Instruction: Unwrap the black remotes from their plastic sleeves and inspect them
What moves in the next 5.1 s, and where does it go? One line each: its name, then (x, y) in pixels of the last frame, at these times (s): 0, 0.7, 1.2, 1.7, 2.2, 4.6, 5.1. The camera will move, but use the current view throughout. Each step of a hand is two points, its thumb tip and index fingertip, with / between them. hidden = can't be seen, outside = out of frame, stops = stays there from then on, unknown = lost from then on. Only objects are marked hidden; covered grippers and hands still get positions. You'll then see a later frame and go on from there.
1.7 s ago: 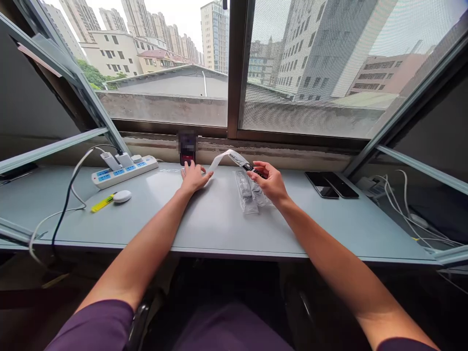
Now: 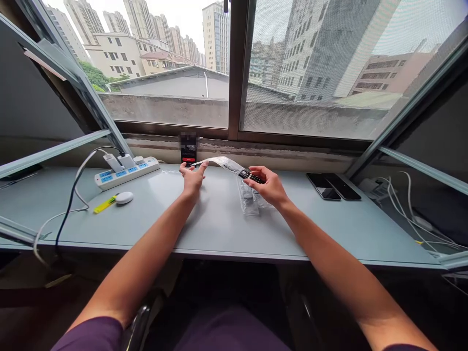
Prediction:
black remote control: (244, 173) (239, 178) (232, 176) (212, 173) (220, 172) (228, 183) (228, 183)
clear plastic sleeve: (214, 161) (221, 171) (213, 171) (201, 169) (218, 169) (228, 188) (228, 188)
left hand: (206, 162)/(193, 159) (230, 170)/(231, 175) (229, 171)/(230, 171) (230, 173)/(227, 173) (226, 171)/(224, 168) unknown
right hand: (244, 181)/(248, 170) (238, 187)/(242, 173) (243, 181)/(245, 169) (241, 182)/(235, 175) (250, 171)/(247, 173) (226, 200)/(234, 208) (225, 201)/(231, 209)

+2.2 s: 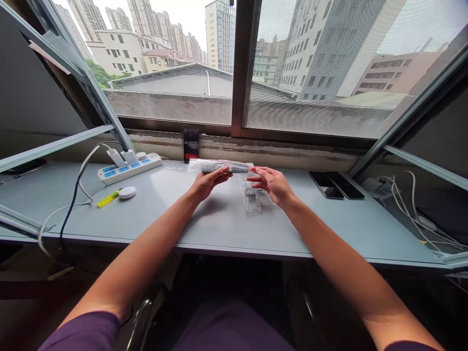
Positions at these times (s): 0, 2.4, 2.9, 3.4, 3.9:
black remote control: (223, 169) (231, 180) (231, 180) (231, 180) (231, 187)
clear plastic sleeve: (221, 166) (231, 185) (231, 185) (231, 185) (230, 192)
right hand: (253, 168)/(250, 170) (228, 197)/(236, 205) (228, 198)/(234, 206) (227, 199)/(233, 208) (230, 195)/(237, 213)

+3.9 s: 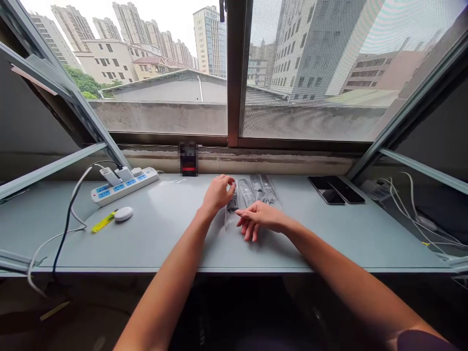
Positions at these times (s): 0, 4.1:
left hand: (235, 184)/(236, 184) (244, 251)/(226, 262)
right hand: (233, 211)/(240, 228) (250, 201)/(248, 187)

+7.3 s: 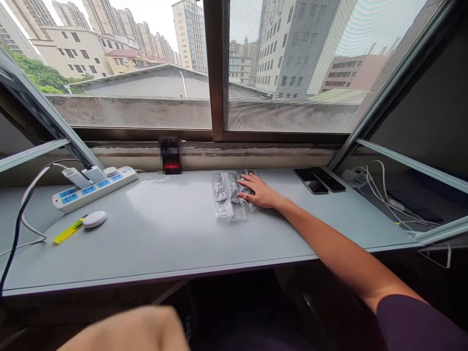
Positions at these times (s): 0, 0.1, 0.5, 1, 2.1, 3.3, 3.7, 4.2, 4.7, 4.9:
black remote control: hidden hidden hidden (256, 186) (236, 185) (232, 189) (235, 191) (238, 189) (243, 188) (251, 179)
clear plastic sleeve: hidden hidden hidden (260, 192) (239, 188) (227, 184) (226, 181) (223, 177) (193, 171) (186, 173)
right hand: (237, 196)/(235, 181) (237, 196)/(236, 181) (245, 180)/(246, 171) (256, 179)/(255, 174) (240, 194)/(240, 197) (240, 198)/(239, 201) (238, 198)/(236, 201) (240, 195)/(238, 198) (245, 185)/(242, 192) (252, 179)/(245, 179)

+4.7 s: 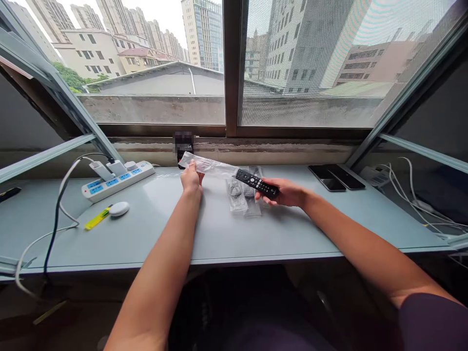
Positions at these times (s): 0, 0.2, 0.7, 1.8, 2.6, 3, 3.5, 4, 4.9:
black remote control: (257, 183) (265, 174) (274, 167) (269, 165) (267, 169) (271, 170) (272, 165) (272, 164) (272, 161)
clear plastic sleeve: (208, 166) (201, 168) (210, 192) (217, 196) stops
left hand: (195, 157)/(197, 162) (187, 162)/(186, 164) (213, 173)/(205, 163) (224, 178)/(226, 177) (223, 180)/(223, 177) stops
right hand: (260, 180)/(257, 187) (267, 175)/(260, 175) (273, 163)/(270, 166) (273, 163)/(270, 161) (267, 166)/(264, 168) (266, 173)/(271, 168) (277, 158)/(270, 164) (276, 159)/(272, 161) (266, 170)/(274, 159)

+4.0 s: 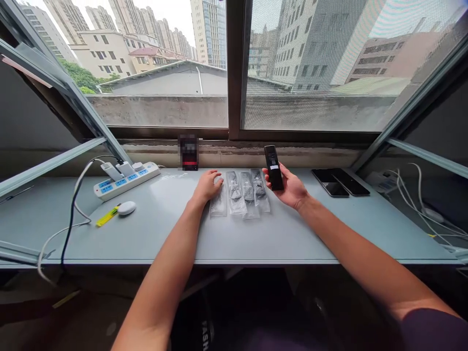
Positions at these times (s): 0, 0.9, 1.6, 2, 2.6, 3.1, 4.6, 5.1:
left hand: (221, 179)/(222, 175) (222, 180)/(224, 176) (223, 180)/(223, 176) (203, 157)/(194, 146) (199, 155)/(181, 136) (198, 159)/(179, 140) (209, 175)/(200, 159) (210, 171)/(204, 158)
right hand: (277, 164)/(273, 165) (266, 175)/(274, 164) (275, 168)/(273, 169) stops

